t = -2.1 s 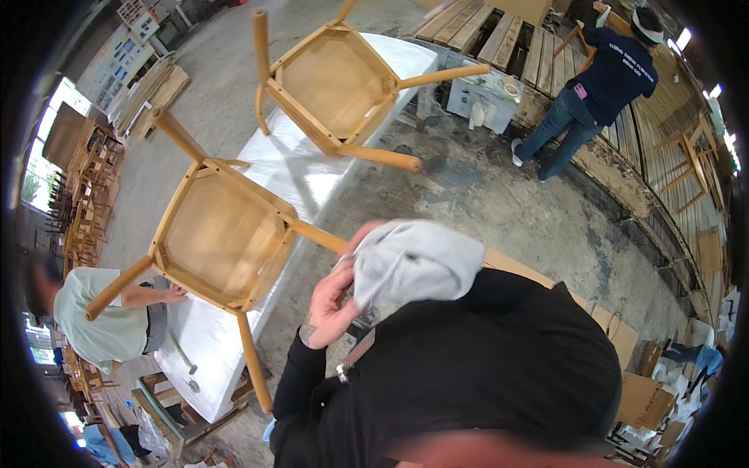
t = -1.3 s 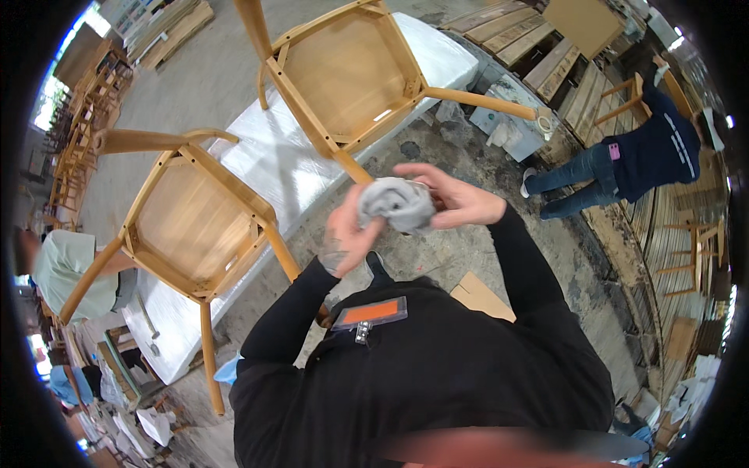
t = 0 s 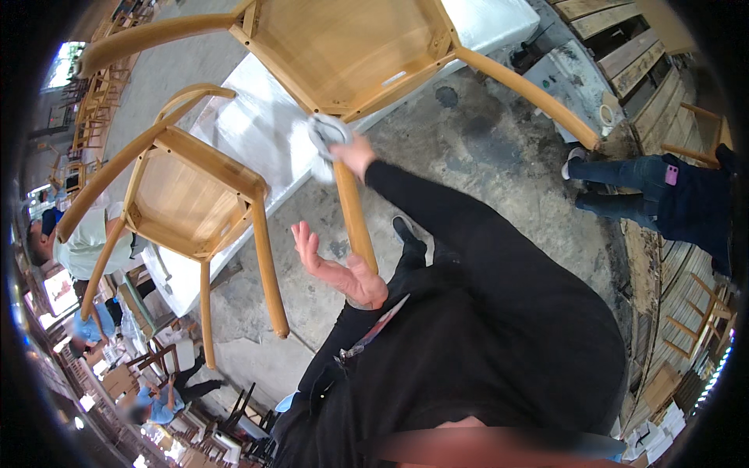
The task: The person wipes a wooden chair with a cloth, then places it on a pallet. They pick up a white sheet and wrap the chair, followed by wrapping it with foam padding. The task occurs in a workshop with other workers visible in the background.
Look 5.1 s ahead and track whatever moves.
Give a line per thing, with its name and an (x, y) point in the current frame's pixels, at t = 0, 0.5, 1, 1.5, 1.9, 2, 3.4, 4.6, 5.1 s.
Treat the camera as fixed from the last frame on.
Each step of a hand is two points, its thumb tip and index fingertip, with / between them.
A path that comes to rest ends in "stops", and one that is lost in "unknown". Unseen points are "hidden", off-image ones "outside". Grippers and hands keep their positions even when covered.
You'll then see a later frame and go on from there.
light grey cloth: (321, 140) (563, 125) (450, 67) (519, 110) (497, 71) (476, 59) hidden (562, 98) (558, 82)
left hand: (350, 253)/(311, 236) (370, 227)/(336, 202) (366, 232)/(356, 220) (366, 222)/(355, 216) (367, 192)/(356, 189) (365, 191)/(354, 189) (163, 16)/(161, 25) (145, 15)/(143, 22) outside/(153, 2)
right hand: (330, 151)/(327, 141) (572, 150)/(559, 110) (444, 62)/(446, 66) (525, 108)/(513, 100) (501, 64)/(491, 61) (477, 50)/(476, 53) unknown

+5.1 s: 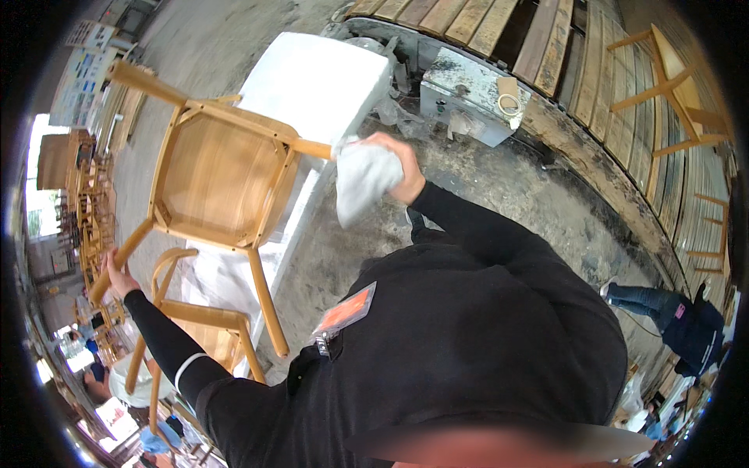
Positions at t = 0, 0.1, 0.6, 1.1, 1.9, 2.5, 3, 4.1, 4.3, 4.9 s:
light grey cloth: (364, 178) (381, 129) (286, 358) (291, 333) (232, 307) (99, 290) (199, 203) (264, 223) (271, 214) (294, 133)
left hand: (104, 247)/(104, 245) (109, 256)/(112, 251) (274, 318)/(281, 303) (268, 304)/(280, 290) (270, 313)/(285, 299) (272, 306)/(281, 298) (275, 307)/(285, 298) (275, 319)/(289, 309) (276, 320)/(291, 311) (108, 273)/(115, 276)
right hand: (373, 144)/(372, 135) (385, 111)/(380, 101) (288, 345)/(271, 341) (285, 327)/(273, 326) (230, 302)/(220, 299) (91, 280)/(84, 272) (217, 220)/(196, 208) (274, 233)/(261, 228) (283, 215)/(271, 215) (282, 150)/(295, 136)

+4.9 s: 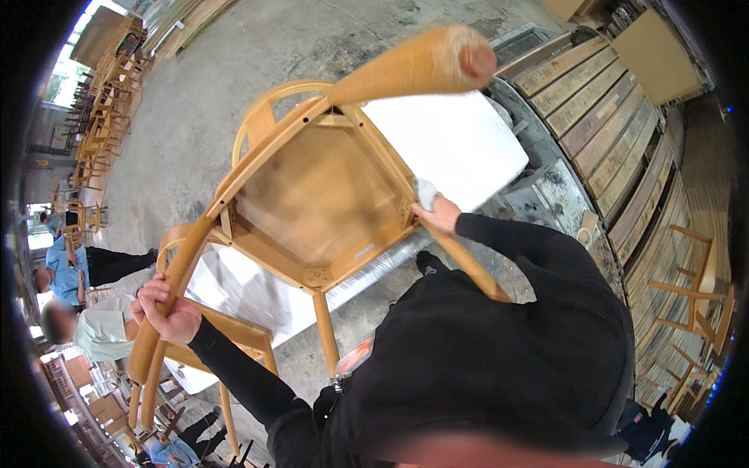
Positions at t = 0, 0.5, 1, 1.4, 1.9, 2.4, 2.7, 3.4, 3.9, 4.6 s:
light grey cloth: (425, 193) (417, 181) (265, 140) (286, 94) (250, 239) (289, 329) (302, 331) (307, 326) (308, 323) (313, 332)
left hand: (141, 298)/(152, 303) (146, 301)/(154, 302) (154, 282)/(157, 290) (160, 272)/(160, 279) (264, 272)/(208, 256) (295, 329)/(287, 325) (307, 330)/(301, 324) (314, 327)/(306, 320) (316, 324)/(307, 318) (319, 331)/(312, 326)
right hand: (410, 208)/(419, 192) (413, 209)/(419, 189) (243, 179)/(256, 147) (280, 111)/(315, 96) (237, 228)/(239, 237) (343, 437)/(336, 435) (326, 425)/(325, 413) (345, 441)/(340, 439) (319, 450)/(316, 452) (190, 217)/(181, 212)

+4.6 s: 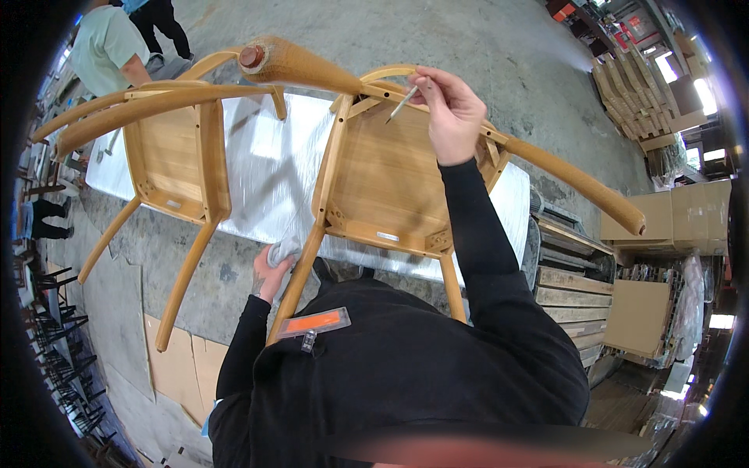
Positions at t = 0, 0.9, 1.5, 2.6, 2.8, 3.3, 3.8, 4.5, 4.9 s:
light grey cloth: (283, 253) (278, 262) (276, 261) (272, 261) (271, 260) (270, 260) (267, 261) (270, 262) (275, 262)
thin pale stick tool: (401, 104) (375, 88) (503, 147) (516, 177) (511, 180) (504, 179) (487, 223) (448, 258) (455, 264)
left hand: (292, 258)/(285, 248) (286, 264)/(280, 256) (282, 266)/(278, 256) (279, 266)/(274, 254) (279, 265)/(273, 255) (278, 266)/(273, 255) (275, 267)/(270, 256) (276, 268)/(270, 258) (281, 269)/(274, 259)
right hand: (418, 83)/(417, 71) (390, 94)/(388, 90) (505, 154)/(510, 153) (522, 185)/(526, 183) (518, 187)/(522, 187) (507, 184)/(510, 182) (493, 230)/(495, 228) (455, 265)/(458, 264) (459, 267)/(459, 264)

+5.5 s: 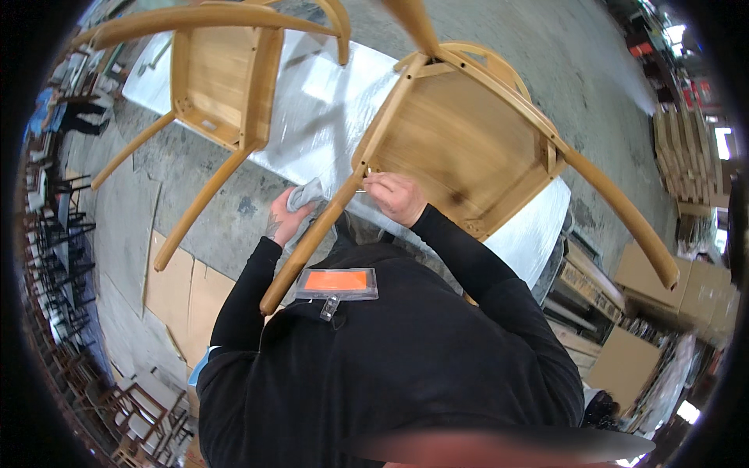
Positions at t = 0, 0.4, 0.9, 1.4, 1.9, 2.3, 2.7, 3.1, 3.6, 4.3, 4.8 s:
light grey cloth: (305, 198) (307, 199) (308, 204) (301, 211) (297, 208) (299, 206) (303, 208) (303, 207) (309, 202) (497, 147) (481, 87)
thin pale stick tool: (365, 187) (357, 186) (344, 216) (314, 288) (383, 160) (355, 183) (362, 192) (375, 208) (420, 262) hidden hidden
left hand: (312, 204)/(306, 193) (315, 207)/(309, 196) (315, 208)/(310, 198) (308, 224)/(304, 214) (303, 216)/(299, 207) (306, 213)/(301, 202) (309, 214)/(304, 204) (310, 215)/(304, 205) (312, 212)/(305, 200) (405, 122)/(424, 110) (426, 6)/(407, 16)
right hand: (372, 193)/(371, 189) (365, 189)/(362, 185) (357, 183)/(356, 181) (317, 266)/(314, 259) (383, 165)/(386, 161) (365, 185)/(361, 182) (357, 183)/(353, 182) (357, 182)/(354, 181) (388, 253)/(383, 245) (495, 133)/(515, 115) (462, 61)/(461, 50)

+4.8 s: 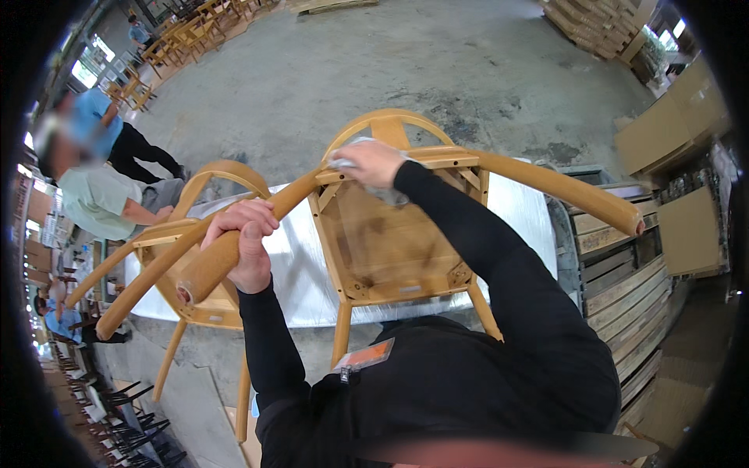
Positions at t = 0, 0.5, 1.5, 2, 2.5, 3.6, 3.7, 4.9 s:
light grey cloth: (374, 173) (402, 133) (434, 119) (327, 145) (353, 302) (443, 284) (430, 282) (390, 312)
left hand: (252, 223)/(253, 230) (266, 261)/(258, 243) (265, 243)/(254, 252) (269, 251)/(247, 225) (325, 390)/(348, 386) (325, 393)/(340, 388) (326, 392)/(341, 387) (333, 390)/(345, 389)
right hand: (343, 167)/(338, 156) (378, 121)/(375, 110) (430, 119)/(432, 119) (345, 107)/(349, 83) (351, 312)/(340, 292) (414, 290)/(419, 287) (412, 290)/(417, 287) (409, 285)/(422, 276)

